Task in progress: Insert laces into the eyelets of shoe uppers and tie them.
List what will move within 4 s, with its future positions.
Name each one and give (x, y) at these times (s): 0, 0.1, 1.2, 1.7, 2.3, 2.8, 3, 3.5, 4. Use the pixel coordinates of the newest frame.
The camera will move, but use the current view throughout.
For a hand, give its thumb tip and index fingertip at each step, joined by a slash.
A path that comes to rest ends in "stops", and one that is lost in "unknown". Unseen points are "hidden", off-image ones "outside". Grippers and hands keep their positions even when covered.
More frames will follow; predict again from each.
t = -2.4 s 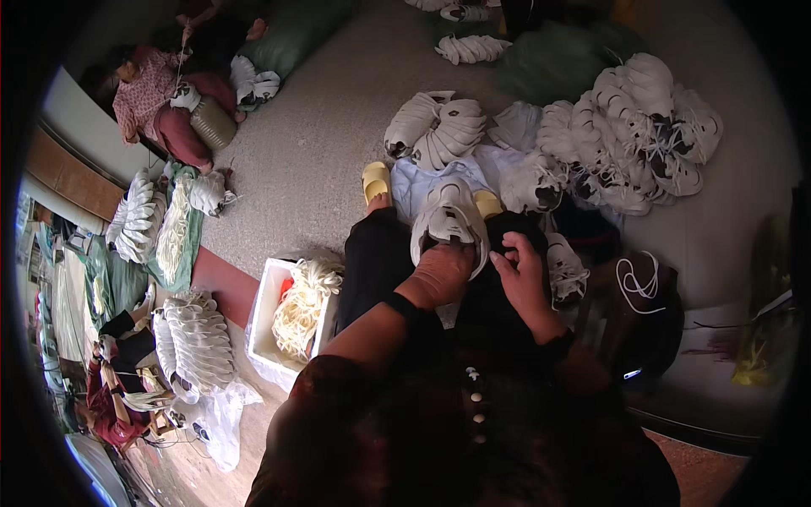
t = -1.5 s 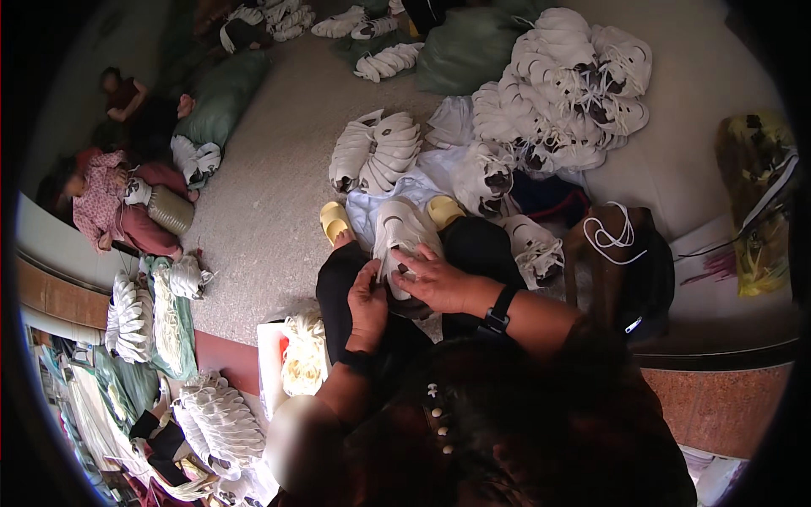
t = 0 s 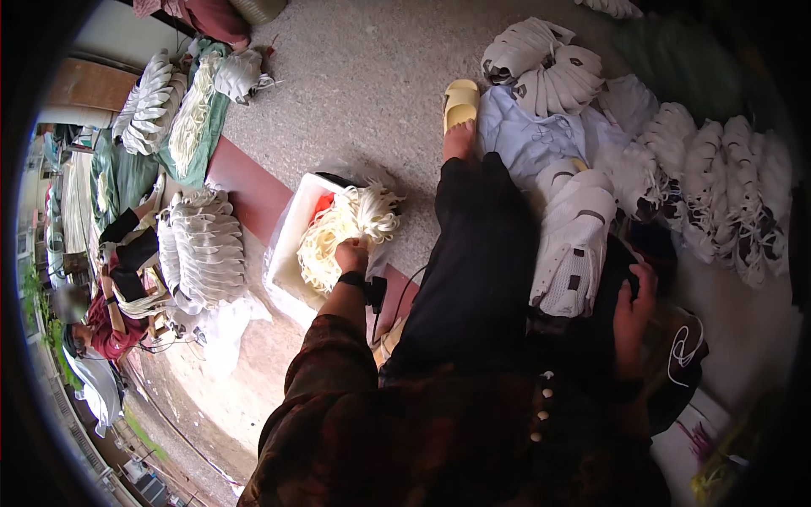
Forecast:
flat white shoelace: hidden hidden (342, 258) (457, 357) (493, 280) (435, 307) (422, 306) hidden hidden
left hand: (365, 239)/(362, 243) (361, 244)/(359, 247) (357, 258)/(356, 262) (549, 371)/(557, 364) (445, 199)/(446, 190) (460, 166)/(456, 147) (454, 133)/(453, 127) (448, 143)/(444, 143) (456, 136)/(448, 142)
right hand: (627, 285)/(634, 268) (626, 284)/(633, 267) (603, 282)/(618, 261) (544, 386)/(542, 351) (550, 290)/(567, 283) (560, 306)/(572, 312) (561, 311)/(563, 318) (554, 333)/(554, 337) (558, 315)/(555, 319)

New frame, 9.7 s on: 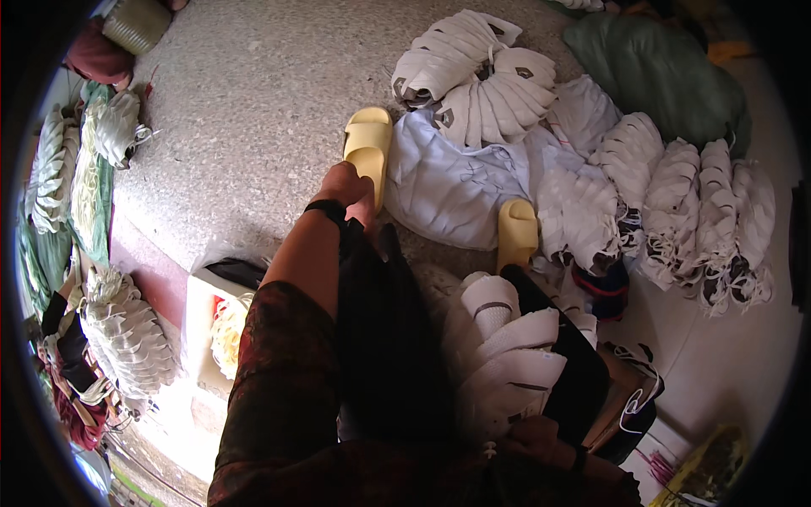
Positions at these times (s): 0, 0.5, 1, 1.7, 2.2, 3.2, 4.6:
white shoe upper: (513, 385) (513, 385) (513, 385) (513, 385) (513, 385) (512, 378) (502, 355)
flat white shoelace: hidden hidden hidden (433, 418) (486, 463) (387, 424) (375, 377)
left hand: (372, 181)/(359, 180) (372, 182)/(360, 179) (354, 184)/(348, 182) (427, 391)/(411, 379) (455, 467)/(443, 461) (490, 409)/(489, 404) (484, 373)/(483, 363)
right hand: (494, 445)/(497, 441) (496, 446)/(500, 442) (493, 445)/(503, 441) (478, 411)/(495, 407) (511, 469)/(519, 461) (517, 391)/(530, 377) (501, 343)/(511, 339)

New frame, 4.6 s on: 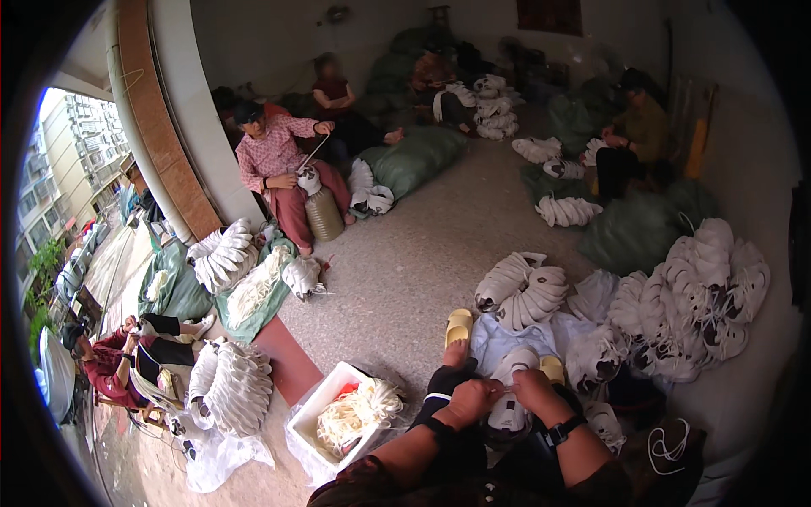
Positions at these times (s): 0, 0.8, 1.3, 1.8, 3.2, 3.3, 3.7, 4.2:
flat white shoelace: (441, 397) (437, 391) (439, 395) (444, 388) (501, 386) (501, 385) (514, 386) (514, 391)
left hand: (499, 393)/(499, 391) (492, 380)/(492, 380) (499, 384)/(499, 384) (503, 385)/(504, 383) (487, 389)/(493, 382) (484, 385)/(491, 377) (437, 372)/(441, 365) (294, 356)/(297, 354)
right hand: (512, 387)/(517, 385) (513, 381)/(520, 380) (514, 387)/(522, 385) (516, 390)/(522, 385) (531, 389)/(528, 383) (532, 388)/(529, 385) (644, 364)/(643, 362) (752, 368)/(753, 368)

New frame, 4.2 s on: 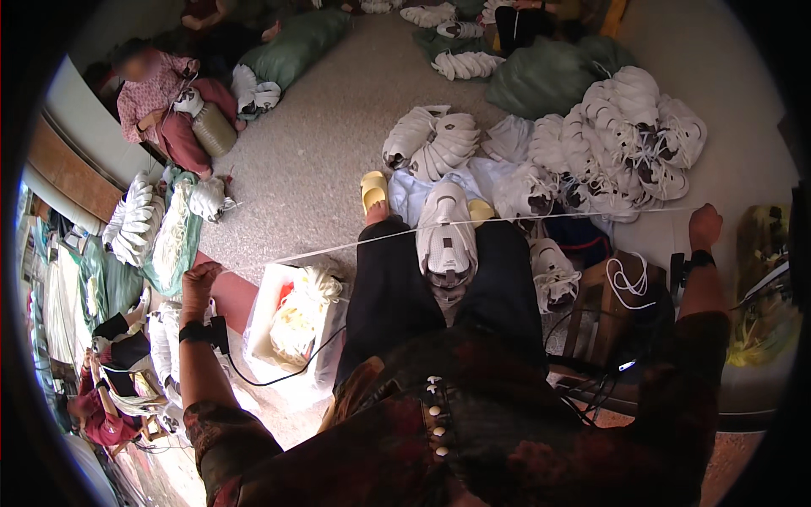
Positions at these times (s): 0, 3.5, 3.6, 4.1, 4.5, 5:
flat white shoelace: (446, 224) (405, 229) (401, 223) (432, 223) stops
left hand: (217, 272)/(219, 269) (429, 244)/(430, 247) (431, 237)/(432, 238) (431, 222)/(430, 219) (429, 223)/(425, 222) (428, 225)/(424, 221)
right hand: (702, 211)/(702, 212) (447, 245)/(447, 237) (446, 241)/(445, 232) (444, 240)/(444, 222) stops

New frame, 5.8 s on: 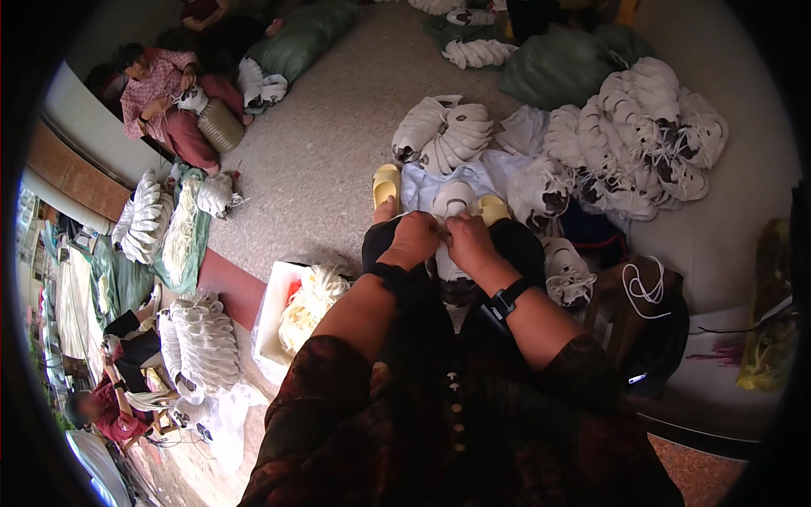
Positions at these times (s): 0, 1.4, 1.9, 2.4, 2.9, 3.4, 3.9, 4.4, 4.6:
white shoe upper: (452, 234) (476, 234) (476, 234) (476, 234) (457, 237) stops
flat white shoelace: (441, 223) (468, 245) (462, 249) (460, 248) (497, 231) (627, 293) (576, 233) stops
left hand: (436, 235)/(434, 230) (462, 300)/(464, 300) (469, 253)/(466, 246) (463, 261)/(461, 258) (442, 271)/(453, 254) (444, 268)/(452, 253) (442, 216)/(438, 219) (443, 216)/(443, 211) (448, 213)/(447, 212)
right hand: (451, 235)/(450, 231) (489, 243)/(484, 241) (470, 252)/(469, 259) (461, 263)/(460, 270) (557, 169)/(540, 177) unknown

